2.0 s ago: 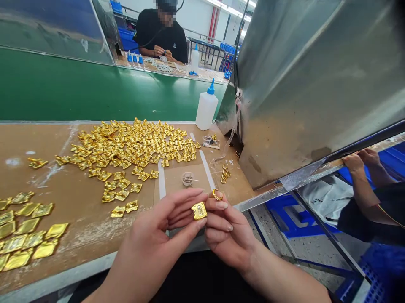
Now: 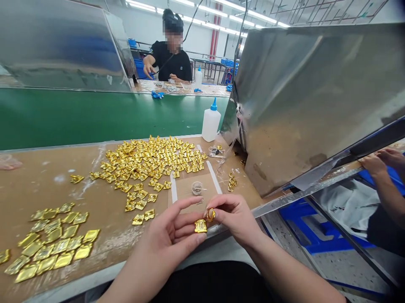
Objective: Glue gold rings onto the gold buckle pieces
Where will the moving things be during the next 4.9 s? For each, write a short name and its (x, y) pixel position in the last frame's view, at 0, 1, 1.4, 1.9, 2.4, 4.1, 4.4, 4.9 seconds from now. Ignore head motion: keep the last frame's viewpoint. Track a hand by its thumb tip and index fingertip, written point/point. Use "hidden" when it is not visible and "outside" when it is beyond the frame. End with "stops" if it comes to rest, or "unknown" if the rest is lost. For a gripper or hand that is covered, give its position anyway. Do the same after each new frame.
gold square buckle piece: (201, 226) (200, 231) (201, 234) (206, 244) (206, 245) (137, 229) (127, 214) (124, 215)
gold ring: (209, 215) (200, 227) (202, 231) (206, 239) (207, 240) (139, 226) (128, 212) (124, 213)
left hand: (205, 231)/(201, 200) (208, 238)/(197, 198) (208, 243)/(199, 200) (210, 254)/(200, 204) (211, 253)/(203, 207) (139, 232)/(136, 230) (126, 211)/(126, 209) (75, 202)/(65, 209)
right hand: (208, 213)/(207, 211) (206, 224)/(203, 225) (207, 230)/(205, 228) (208, 240)/(216, 239) (210, 238)/(209, 230) (217, 217)/(207, 215) (212, 191)/(212, 196) (202, 192)/(209, 200)

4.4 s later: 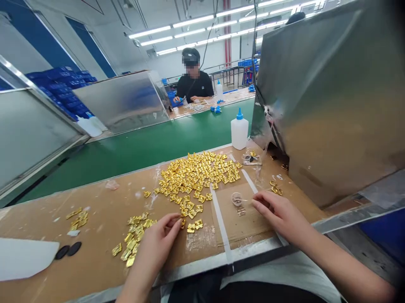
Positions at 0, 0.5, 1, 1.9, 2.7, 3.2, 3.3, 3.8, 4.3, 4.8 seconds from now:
gold square buckle piece: (144, 216) (145, 218) (206, 213) (235, 218) (235, 218) (235, 219) (234, 218) (233, 217) (236, 220) (252, 234)
gold ring: hidden hidden hidden hidden hidden hidden hidden hidden (274, 197) (258, 206)
thin glue applicator stick: (243, 200) (242, 201) (239, 198) (242, 212) (241, 215) (241, 216) (241, 216) (242, 201) stops
left hand: (182, 221)/(181, 219) (149, 212)/(144, 217) (212, 212)/(211, 209) (242, 224)/(233, 218) (241, 224)/(233, 217) (240, 225)/(233, 218) (239, 224)/(233, 217) (238, 224)/(229, 211) (240, 225)/(231, 214) (258, 242)/(250, 229)
right hand: (254, 202)/(255, 207) (243, 203)/(252, 212) (239, 194)/(247, 200) (244, 206)/(257, 220) (243, 209)/(257, 221) (242, 210)/(257, 222) (245, 208)/(259, 221) (259, 183)/(264, 190) (274, 185)/(277, 189) (264, 207)/(272, 219)

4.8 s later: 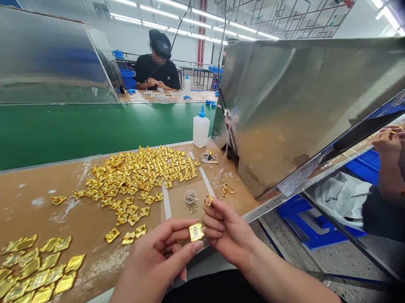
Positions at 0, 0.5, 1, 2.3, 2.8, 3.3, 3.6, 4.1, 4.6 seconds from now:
gold square buckle piece: (196, 231) (197, 231) (198, 233) (189, 253) (188, 255) (192, 259) (187, 265) (189, 250) (197, 262)
gold ring: (208, 201) (200, 214) (201, 222) (190, 244) (187, 244) (193, 248) (187, 252) (189, 239) (196, 249)
left hand: (202, 238)/(198, 226) (203, 240)/(199, 224) (203, 241)/(201, 222) (188, 240)/(190, 210) (189, 229)/(191, 210) (184, 240)/(196, 254) (185, 274)/(189, 281) unknown
right hand: (212, 202)/(219, 213) (203, 214)/(206, 225) (201, 231)/(201, 230) (194, 261)/(192, 252) (189, 269)/(185, 252) (198, 263)/(192, 255) (190, 266)/(188, 259) (192, 257)/(188, 250) (206, 262)/(197, 258)

